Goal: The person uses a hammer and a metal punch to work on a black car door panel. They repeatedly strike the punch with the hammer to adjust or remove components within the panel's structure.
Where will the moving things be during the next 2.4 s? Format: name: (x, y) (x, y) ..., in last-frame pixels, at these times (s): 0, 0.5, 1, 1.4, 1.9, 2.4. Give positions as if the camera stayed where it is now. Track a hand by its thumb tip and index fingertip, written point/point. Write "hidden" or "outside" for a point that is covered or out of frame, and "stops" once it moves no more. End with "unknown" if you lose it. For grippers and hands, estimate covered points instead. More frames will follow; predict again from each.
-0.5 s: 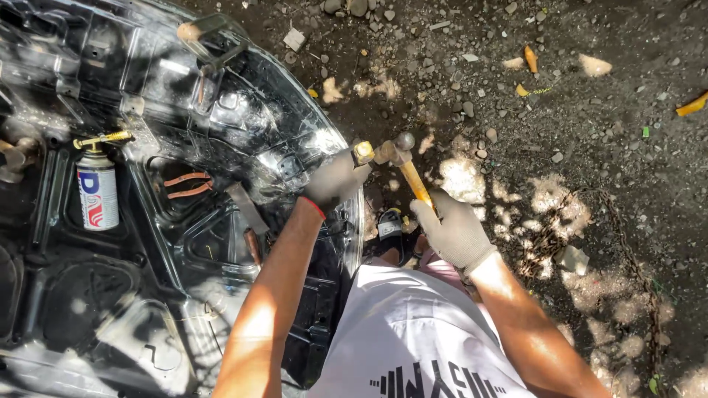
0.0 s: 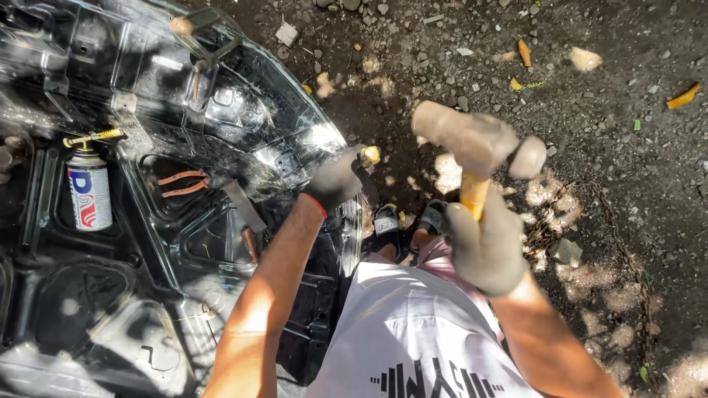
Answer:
ball-peen hammer with yellow handle: (476, 171) (411, 167) (415, 175) (414, 176) (413, 176) (402, 196)
metal punch: (367, 157) (366, 155) (370, 167) (369, 171) (368, 166) (360, 183)
left hand: (365, 168)/(367, 154) (364, 173)/(357, 157) (370, 182)/(370, 166) (364, 184)/(363, 183) (363, 183)/(362, 168) (372, 181)/(379, 172)
right hand: (449, 205)/(452, 199) (419, 201)/(432, 203) (423, 209)/(433, 214) (425, 212)/(436, 212) (427, 214)/(437, 215) (414, 216)/(423, 219)

